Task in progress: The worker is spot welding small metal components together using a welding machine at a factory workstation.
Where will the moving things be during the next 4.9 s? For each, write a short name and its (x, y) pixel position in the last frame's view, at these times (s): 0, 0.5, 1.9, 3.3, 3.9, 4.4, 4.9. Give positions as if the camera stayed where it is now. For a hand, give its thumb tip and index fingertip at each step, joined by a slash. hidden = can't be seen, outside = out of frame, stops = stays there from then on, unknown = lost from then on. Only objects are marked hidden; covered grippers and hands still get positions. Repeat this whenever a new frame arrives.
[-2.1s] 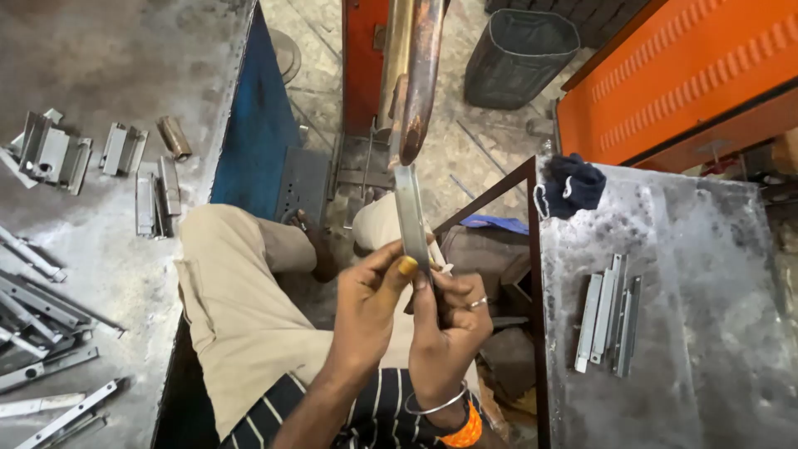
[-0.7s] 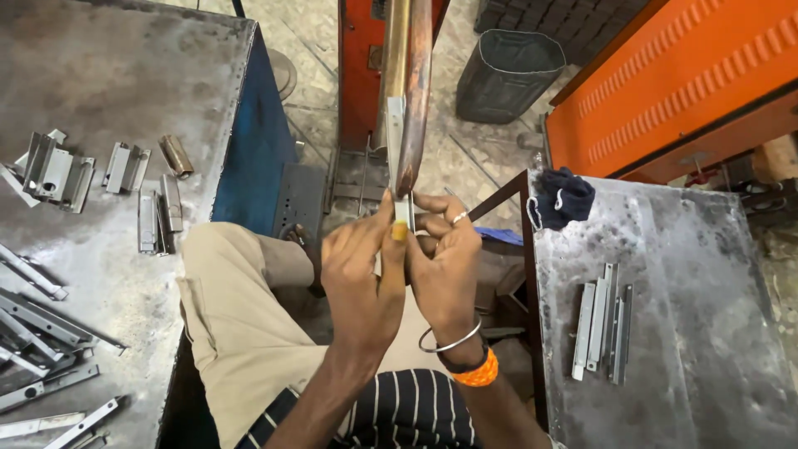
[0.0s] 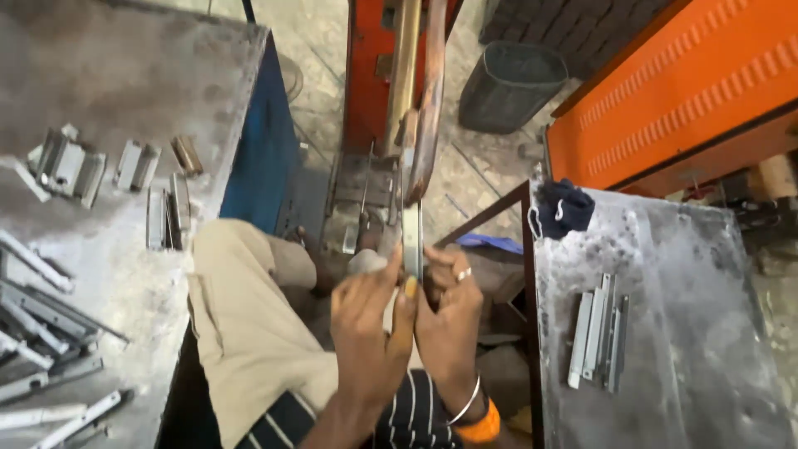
long steel channel with insert: (411, 231) (301, 260) hidden hidden hidden hidden hidden
short steel bracket: hidden hidden (149, 215) (450, 289) (417, 275) (358, 265) (363, 250)
long steel channel with holes: hidden hidden hidden (616, 315) (510, 295) (377, 271) (372, 263)
left hand: (408, 291)/(400, 249) (291, 261)/(321, 255) (165, 228)/(138, 229) (454, 280)/(461, 271) (424, 276)/(426, 257) (363, 272)/(365, 259) (366, 264)/(385, 245)
right hand: (409, 279)/(422, 249) (322, 314)/(326, 296) (346, 291)/(346, 286) (598, 311)/(605, 318) (517, 280)/(530, 271) (382, 291)/(382, 268) (383, 304)/(382, 264)

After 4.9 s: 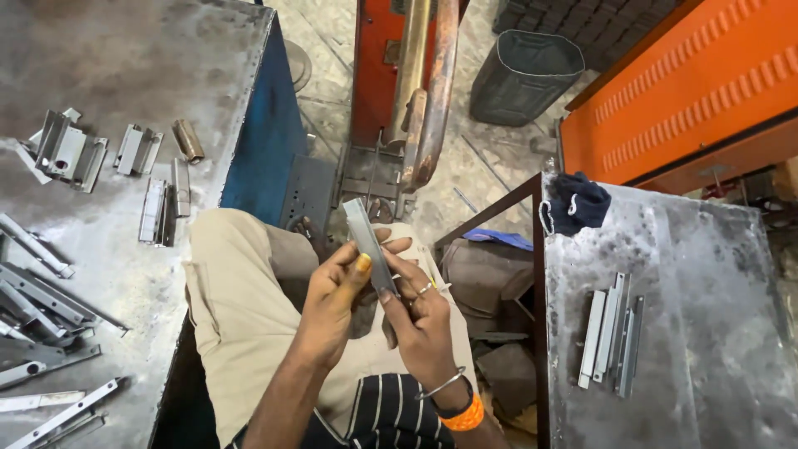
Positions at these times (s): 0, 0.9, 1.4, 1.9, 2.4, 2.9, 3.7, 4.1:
short steel bracket: (363, 239) (406, 217) (422, 204) (429, 147) (421, 138) (396, 180) hidden hidden
long steel channel with holes: (372, 253) (412, 234) (427, 217) (431, 169) (422, 161) (400, 203) hidden hidden
left hand: (365, 253)/(386, 235) (409, 246)/(428, 219) (421, 218)/(409, 187) (411, 196)/(415, 182) (426, 215)/(410, 179) (371, 233)/(371, 203) (63, 329)/(46, 326) (410, 264)/(410, 251)
right hand: (383, 295)/(382, 254) (418, 282)/(424, 250) (428, 258)/(435, 228) (424, 216)/(443, 171) (416, 211)/(432, 174) (397, 257)/(412, 224) (379, 282)/(381, 281) (539, 293)/(548, 298)

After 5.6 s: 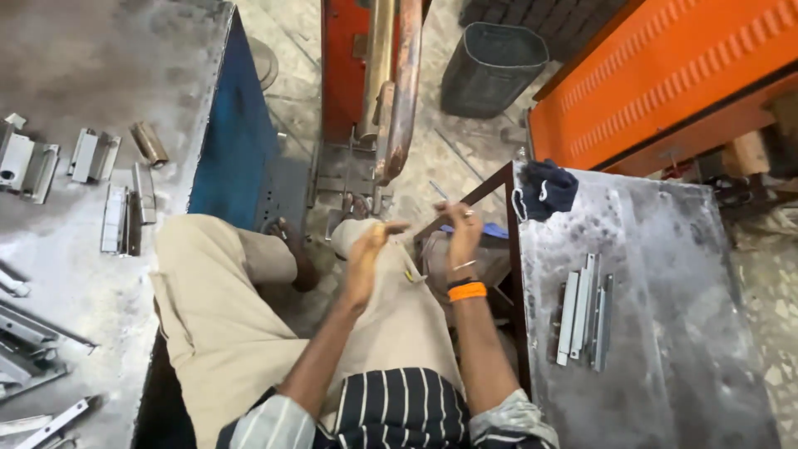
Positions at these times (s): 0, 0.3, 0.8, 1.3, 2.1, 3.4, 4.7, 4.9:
long steel channel with holes: (567, 317) (567, 317) (569, 282) (578, 297) (349, 244) (258, 271) (277, 268) (277, 264)
short steel bracket: (143, 193) (143, 193) (143, 193) (143, 193) (143, 193) (143, 193) (118, 199) (127, 192)
short steel bracket: hidden hidden hidden hidden hidden (102, 204) (137, 192) (137, 192)
left hand: (388, 241)/(406, 236) (310, 233)/(337, 227) (386, 243)/(397, 238) (404, 257)/(413, 252) (310, 252)/(342, 231) (147, 214)/(129, 210) (122, 190)/(114, 185) (114, 185)/(107, 182)
right hand: (455, 206)/(443, 213) (482, 234)/(473, 246) (560, 295)/(566, 299) (569, 297)/(571, 299) (369, 261)/(373, 256) (294, 289)/(293, 271) (304, 288)/(304, 272) (306, 288)/(305, 269)

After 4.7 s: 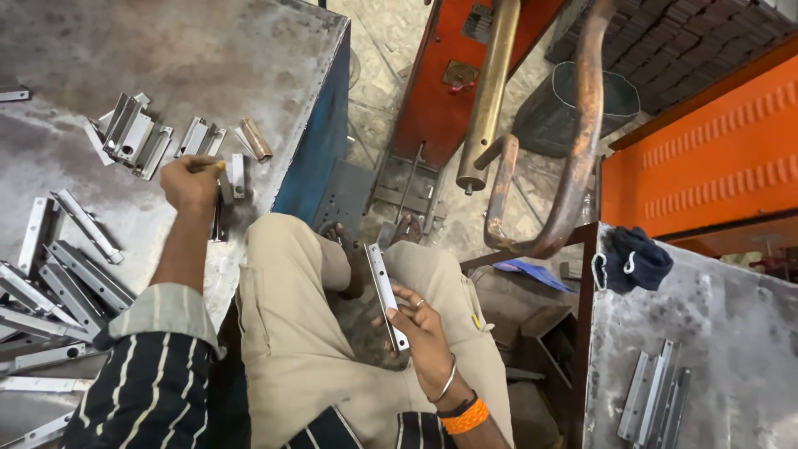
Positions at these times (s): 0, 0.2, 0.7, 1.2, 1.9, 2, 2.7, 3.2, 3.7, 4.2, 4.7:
long steel channel with holes: (387, 297) (390, 294) (406, 292) (427, 284) (428, 287) (429, 287) (439, 292) (505, 296) (516, 279) (524, 236) (523, 218)
short steel bracket: (221, 178) (237, 177) (395, 294) (423, 296) (435, 284) (436, 285) (448, 291) (526, 295) (538, 273) (558, 224) (555, 199)
left hand: (221, 167)/(215, 162) (221, 165)/(215, 161) (377, 331)/(399, 314) (394, 303)/(379, 262) (430, 304)/(444, 279) (433, 305)/(447, 277) (440, 314)/(464, 294) (509, 319)/(527, 295) (519, 287)/(538, 278) (503, 269)/(498, 251) (528, 297)/(516, 249)
right hand: (387, 310)/(386, 290) (392, 312)/(390, 289) (435, 301)/(417, 291) (430, 317)/(434, 293) (439, 334)/(445, 308) (440, 333)/(446, 310) (447, 338)/(451, 319) (506, 348)/(512, 336) (516, 320)/(521, 310) (512, 299)/(530, 253) (509, 275)/(529, 238)

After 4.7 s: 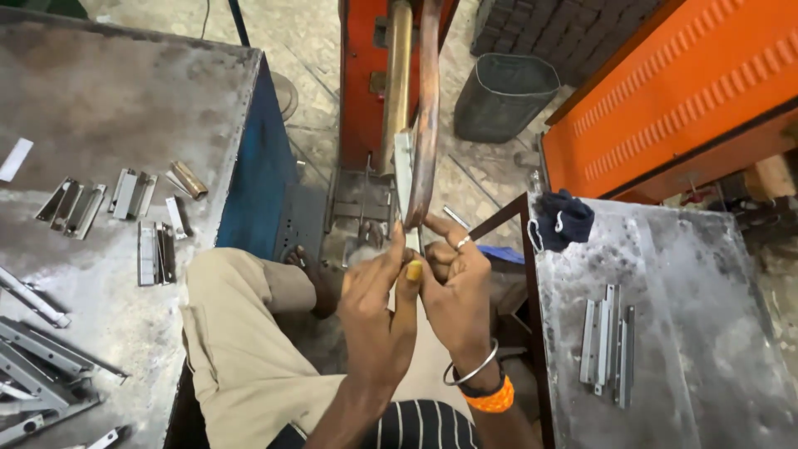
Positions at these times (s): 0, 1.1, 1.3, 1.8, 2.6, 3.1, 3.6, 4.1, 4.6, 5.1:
long steel channel with holes: (407, 197) (308, 277) (217, 315) hidden hidden hidden hidden hidden hidden hidden
short steel bracket: (404, 172) (298, 256) (200, 296) hidden hidden hidden hidden hidden hidden hidden
long steel channel with holes: hidden hidden hidden hidden (587, 312) (592, 315) (336, 306) (334, 307) (331, 301) (338, 269)
short steel bracket: (177, 217) (177, 217) (177, 217) (177, 217) (177, 217) (177, 217) (177, 217) (165, 206) (170, 230) (317, 279)
left hand: (416, 267)/(399, 226) (297, 294)/(345, 278) (218, 307)/(233, 304) (159, 340)/(137, 337) (442, 312)/(439, 300) (433, 307)/(433, 297) (331, 277)/(339, 266) (181, 207)/(167, 207) (173, 224)/(172, 224) (303, 304)/(300, 302)
right hand: (412, 253)/(425, 215) (329, 331)/(332, 294) (288, 352)/(298, 325) (377, 323)/(379, 307) (584, 316)/(592, 321) (593, 316)/(596, 322) (341, 330)/(338, 305) (340, 322)/(337, 310) (336, 318)/(333, 306) (352, 292)/(345, 279)

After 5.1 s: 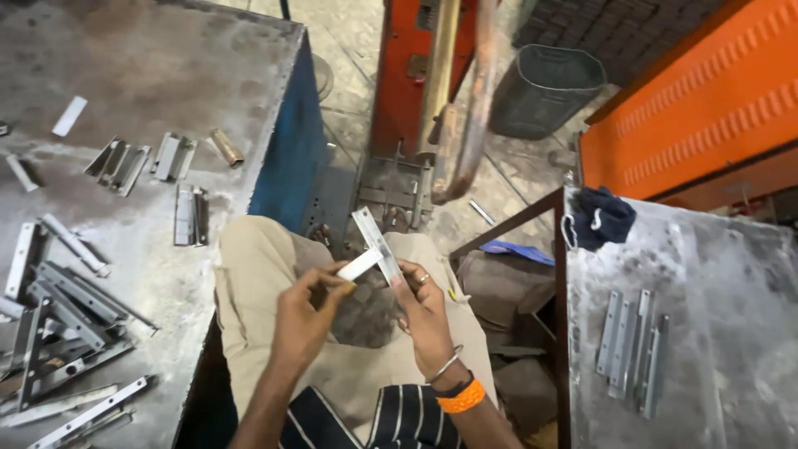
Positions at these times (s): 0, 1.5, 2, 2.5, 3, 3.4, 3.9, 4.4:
long steel channel with holes: (382, 256) (367, 267) (382, 263) (393, 263) (413, 265) (454, 238) (452, 237) (448, 184)
short steel bracket: (359, 264) (356, 254) (372, 248) (385, 248) (408, 248) (450, 225) (449, 222) (447, 158)
left hand: (345, 289)/(342, 286) (351, 272)/(380, 249) (370, 273)/(395, 246) (379, 275)/(400, 241) (408, 278)/(426, 243) (447, 238)/(474, 221) (447, 234)/(472, 223) (436, 229)/(432, 203)
right hand: (395, 280)/(387, 267) (385, 309)/(382, 285) (400, 306)/(402, 290) (408, 306)/(410, 289) (425, 310)/(430, 293) (460, 285)/(464, 270) (461, 287)/(464, 274) (451, 242)/(461, 205)

